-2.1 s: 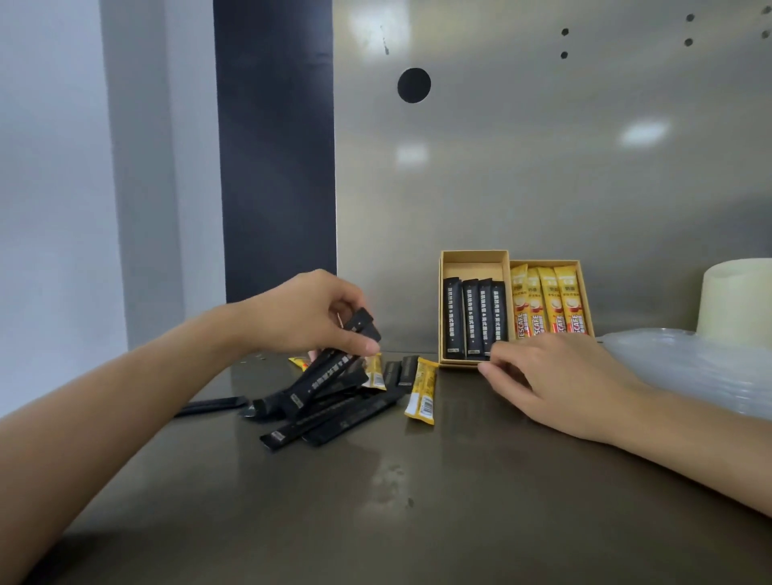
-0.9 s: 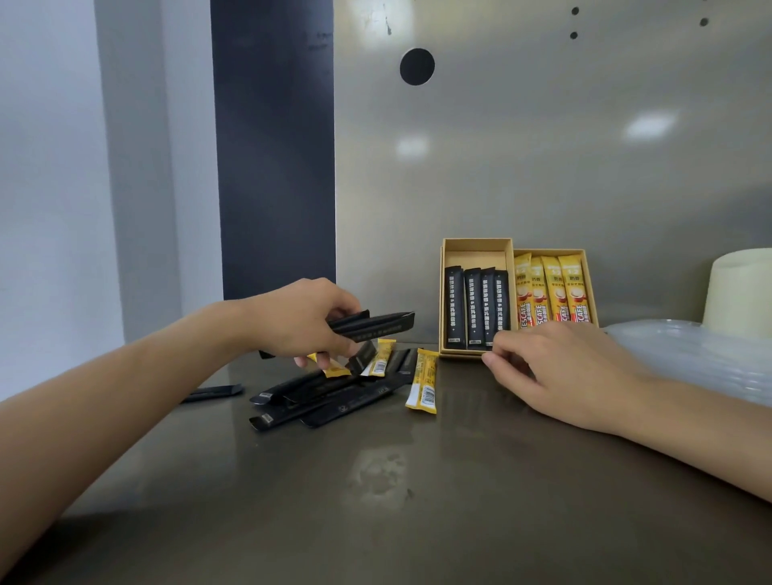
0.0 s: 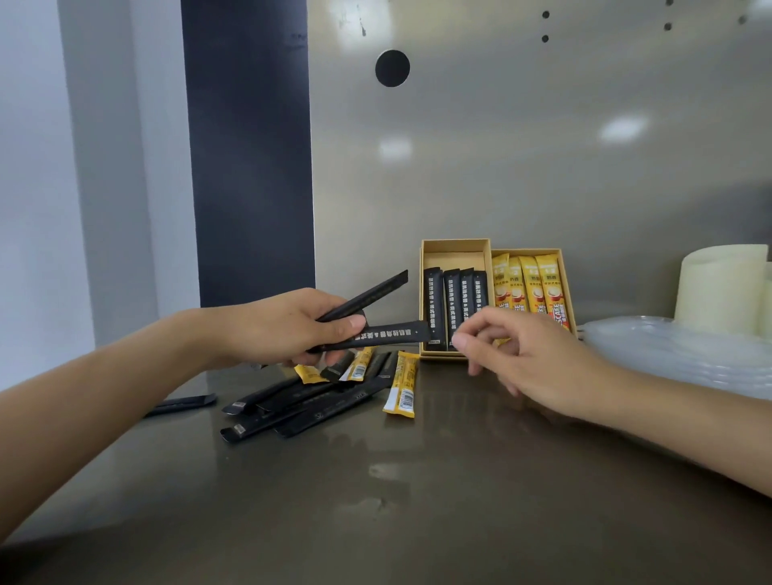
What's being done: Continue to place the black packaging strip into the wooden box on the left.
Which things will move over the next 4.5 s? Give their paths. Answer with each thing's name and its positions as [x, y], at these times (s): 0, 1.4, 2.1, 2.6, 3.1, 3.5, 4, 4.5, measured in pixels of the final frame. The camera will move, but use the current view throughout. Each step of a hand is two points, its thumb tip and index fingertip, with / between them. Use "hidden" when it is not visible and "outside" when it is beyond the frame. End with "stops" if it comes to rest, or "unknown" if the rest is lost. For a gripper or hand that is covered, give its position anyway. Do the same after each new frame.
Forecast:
black stick packet: [368, 335] [506, 333] [489, 328] [461, 291] [448, 308] [449, 300] stops
black stick packet: [359, 302] [342, 301] [351, 316] [353, 328] [353, 333] [371, 325] [405, 345] [427, 330]
left hand: [368, 321]/[341, 351] [340, 312]/[336, 338] [348, 324]/[340, 351] [353, 337]/[338, 362] [357, 339]/[340, 366] [381, 333]/[352, 366] [424, 354]/[399, 362] [409, 347]/[383, 366]
right hand: [457, 335]/[454, 342] [500, 279]/[499, 286] [481, 329]/[482, 337] [454, 290]/[464, 284] [446, 308]/[459, 321] [439, 333]/[450, 336] [437, 320]/[434, 328] [471, 307]/[465, 288]

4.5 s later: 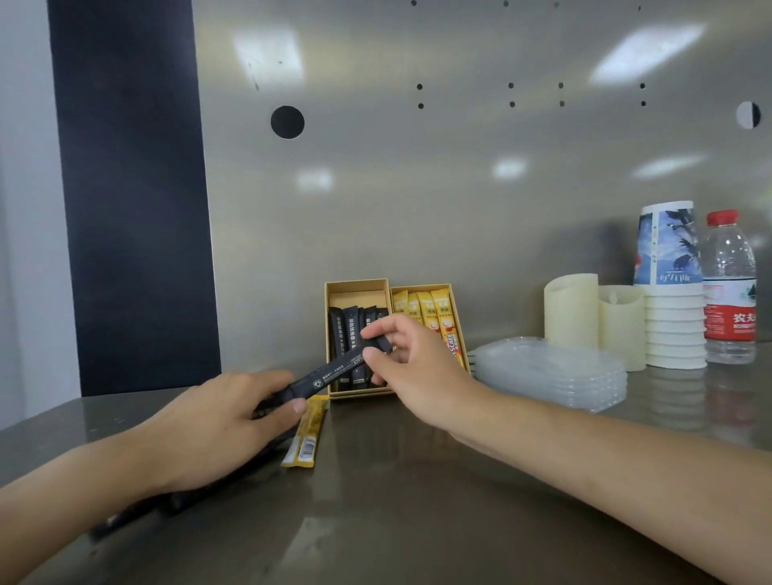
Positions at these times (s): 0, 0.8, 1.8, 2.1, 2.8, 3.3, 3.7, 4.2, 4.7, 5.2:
black stick packet: [326, 375] [322, 371] [334, 363] [325, 375] [401, 363] [397, 326] [366, 335] [364, 344] stops
black stick packet: hidden hidden [273, 404] [270, 401] [266, 396] [268, 397] [268, 398] [267, 387] [270, 379] [288, 367]
left hand: [306, 395]/[282, 417] [304, 383]/[289, 408] [293, 361]/[315, 402] [290, 374]/[275, 404] [295, 391]/[278, 415] [293, 395]/[280, 409] [290, 397]/[282, 409] [277, 377]/[278, 407] [282, 375]/[288, 385] [278, 338]/[278, 343]
right hand: [367, 349]/[360, 331] [364, 348]/[357, 334] [349, 360]/[360, 359] [346, 368]/[364, 370] [383, 349]/[393, 361] [387, 329]/[397, 342] [356, 337]/[368, 303] [358, 334]/[363, 333] [363, 390]/[372, 387] [342, 401]/[347, 365]

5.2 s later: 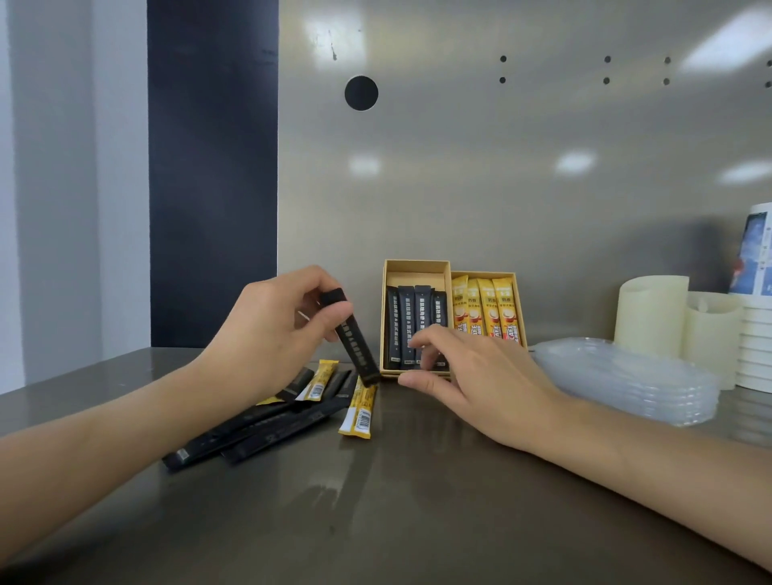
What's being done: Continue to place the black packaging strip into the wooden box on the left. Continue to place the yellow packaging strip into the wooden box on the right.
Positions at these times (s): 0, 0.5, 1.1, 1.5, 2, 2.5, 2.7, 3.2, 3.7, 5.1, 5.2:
black stick packet: [351, 337] [366, 337] [376, 360] [438, 328] [436, 324] stops
yellow Nescafe stick packet: [318, 380] [318, 380] [318, 380] [318, 380] [318, 380] [318, 380] [318, 380] [331, 374] [306, 325] [440, 339] [439, 343]
left hand: [344, 307]/[344, 311] [341, 304]/[342, 314] [345, 312]/[354, 333] [344, 338]/[341, 358] [316, 346]/[316, 360] [311, 345]/[312, 358] [327, 361]/[307, 370] [327, 388]/[296, 397] [307, 320]/[279, 346] [333, 316]/[338, 370] [335, 319]/[338, 370]
right hand: [404, 377]/[406, 343] [395, 384]/[400, 371] [397, 381]/[393, 367] [434, 339]/[441, 340] [437, 318]/[445, 342] [435, 333]/[434, 326] [427, 335]/[428, 346] [410, 373]/[414, 379] [412, 372]/[414, 377] [438, 293]/[434, 306] [434, 306]/[435, 323]

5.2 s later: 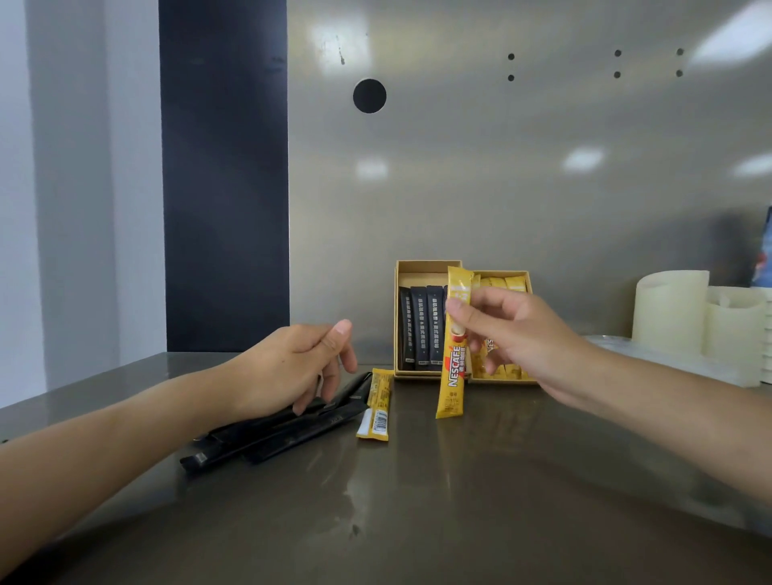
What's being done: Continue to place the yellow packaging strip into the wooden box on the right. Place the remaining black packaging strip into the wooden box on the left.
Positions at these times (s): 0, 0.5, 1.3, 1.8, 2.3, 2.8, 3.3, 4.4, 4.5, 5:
yellow Nescafe stick packet: [455, 343] [415, 339] [508, 316] [498, 330] [503, 325] [498, 308] stops
black stick packet: hidden hidden hidden hidden hidden hidden [298, 379] [399, 348] [405, 347] [456, 331]
left hand: [350, 320]/[354, 371] [350, 326]/[349, 375] [352, 329]/[348, 381] [355, 334]/[350, 385] [354, 345]/[344, 388] [319, 361]/[323, 376] [320, 387]/[289, 384] [361, 357]/[361, 386] [369, 360]/[366, 390] [376, 367]/[363, 388]
right hand: [449, 305]/[450, 323] [430, 362]/[435, 369] [508, 317]/[538, 353] [500, 341]/[518, 362] [497, 335]/[511, 351] [417, 368]/[434, 381] [418, 373]/[448, 400] [424, 349]/[421, 338] [427, 350]/[422, 344] [449, 324]/[442, 327]

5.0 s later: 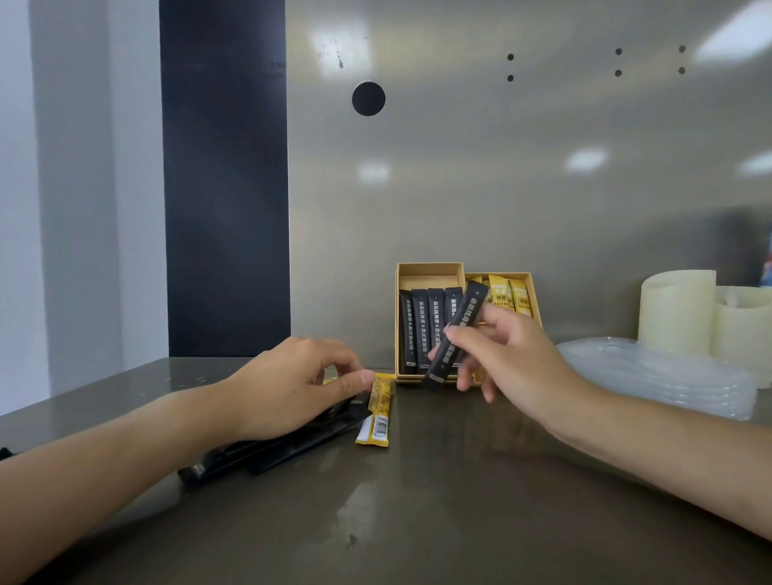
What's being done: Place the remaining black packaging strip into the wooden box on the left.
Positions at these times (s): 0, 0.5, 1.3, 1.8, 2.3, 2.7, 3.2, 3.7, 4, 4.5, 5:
black stick packet: [457, 334] [441, 351] [425, 329] stops
black stick packet: [309, 443] [309, 443] [309, 443] [309, 443] [305, 433] [335, 346] [369, 354] [420, 350] [425, 360] [423, 360] [453, 327]
left hand: [375, 371]/[363, 393] [343, 348]/[332, 373] [303, 342]/[290, 373] [315, 367]/[292, 378] [341, 429]/[322, 425] [346, 324]/[337, 342] [369, 341]/[351, 350] [368, 378]/[359, 380] [375, 384]/[374, 383] [373, 388]/[373, 388] [369, 402]/[373, 399]
right hand: [449, 327]/[443, 330] [436, 356]/[447, 366] [414, 329]/[429, 314] [432, 348]/[451, 358] [435, 370]/[459, 390] [429, 371]/[436, 392] [417, 394]/[414, 388] [426, 374]/[432, 384] [428, 377]/[437, 390] [432, 376]/[440, 385] [454, 336]/[461, 352]

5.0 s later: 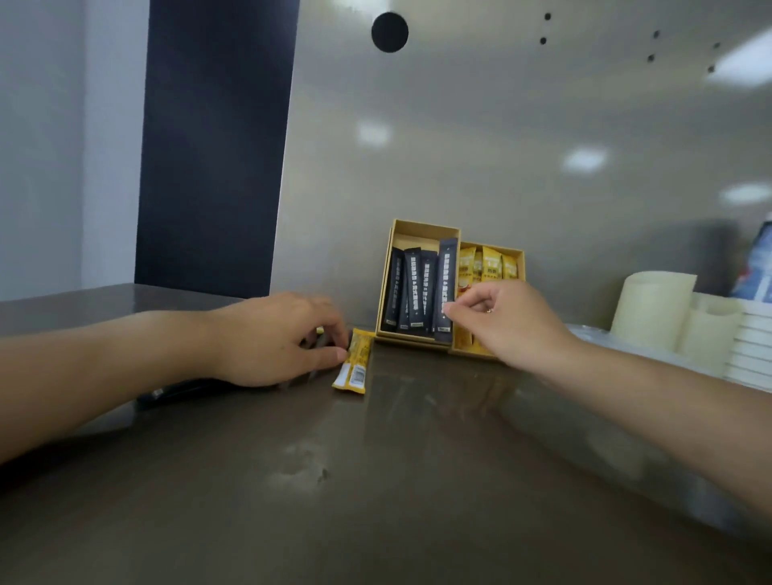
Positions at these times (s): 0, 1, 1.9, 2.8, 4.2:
black stick packet: [445, 289] [425, 283] [424, 287] [434, 268] [434, 268]
yellow Nescafe stick packet: [355, 361] [355, 361] [355, 361] [383, 373] [388, 368]
bunch of black stick packets: [209, 357] [209, 357] [209, 357] [209, 357] [291, 346]
left hand: [349, 352]/[353, 350] [348, 354]/[353, 348] [347, 355]/[352, 349] [295, 317]/[255, 320] [311, 349]/[304, 365]
right hand: [444, 300]/[447, 317] [404, 292]/[418, 317] [416, 297]/[416, 284] [367, 349]/[355, 366] [362, 307]/[353, 310]

